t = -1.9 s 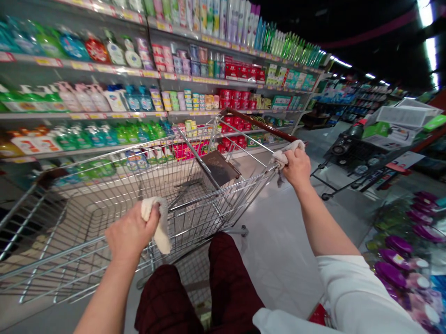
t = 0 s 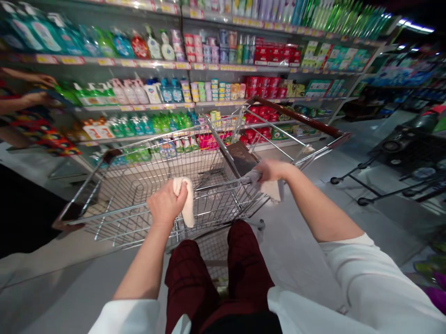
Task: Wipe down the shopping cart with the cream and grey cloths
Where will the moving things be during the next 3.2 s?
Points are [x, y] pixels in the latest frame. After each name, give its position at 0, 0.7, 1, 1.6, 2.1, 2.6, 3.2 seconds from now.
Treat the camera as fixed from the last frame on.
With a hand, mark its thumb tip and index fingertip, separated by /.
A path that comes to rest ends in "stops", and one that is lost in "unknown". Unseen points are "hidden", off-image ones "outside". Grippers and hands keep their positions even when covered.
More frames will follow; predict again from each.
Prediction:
cream cloth: [185, 198] [182, 201] [115, 238] [189, 200] [172, 209] [140, 229] [84, 251]
grey cloth: [268, 186] [225, 198] stops
left hand: [183, 184]/[175, 189] [180, 196]/[180, 197] [84, 229]/[86, 229] [198, 200]/[195, 198] [209, 196]/[205, 182] [159, 213]/[150, 205] [118, 222]/[112, 217]
right hand: [259, 184]/[253, 179] [214, 195]/[213, 193] stops

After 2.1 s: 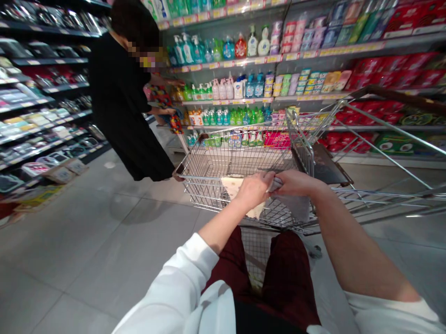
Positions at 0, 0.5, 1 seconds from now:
cream cloth: [237, 190] [211, 195] [181, 194]
left hand: [273, 192]/[272, 176] [227, 189]/[221, 180] [200, 185]/[197, 179]

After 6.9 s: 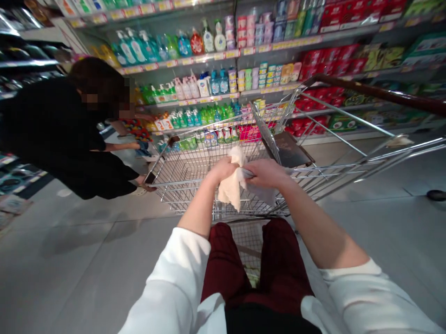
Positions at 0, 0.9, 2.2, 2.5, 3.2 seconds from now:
grey cloth: [259, 188] [253, 197] [292, 187] [285, 196] [295, 196]
left hand: [237, 166]/[240, 167] [250, 169]/[242, 176] [250, 166]/[239, 175] stops
right hand: [247, 179]/[246, 175] [253, 202]/[246, 196] [299, 191]/[295, 180] [287, 205]/[282, 196] [298, 201]/[298, 194]

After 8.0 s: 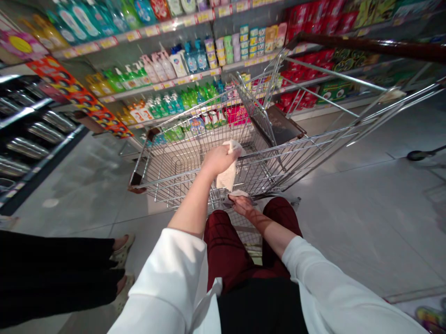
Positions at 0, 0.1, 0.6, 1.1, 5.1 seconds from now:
cream cloth: [229, 169] [228, 169] [229, 169] [228, 172] [132, 225]
grey cloth: hidden [235, 196] [226, 198] [220, 200] [265, 141]
left hand: [240, 149]/[233, 158] [240, 149]/[233, 158] [240, 150]/[234, 157] [240, 150]/[233, 157] [133, 239]/[140, 232]

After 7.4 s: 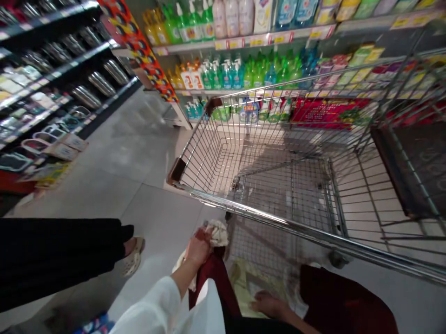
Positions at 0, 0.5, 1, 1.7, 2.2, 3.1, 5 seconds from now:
cream cloth: [213, 235] [214, 226] [208, 260] [216, 158] [209, 168] outside [267, 233]
grey cloth: hidden hidden [235, 262] [238, 190] [229, 202] hidden hidden
left hand: [209, 245]/[213, 231] [214, 237]/[215, 224] [226, 270]/[222, 252] [235, 174]/[222, 170] [229, 186]/[211, 183] outside [274, 233]/[266, 210]

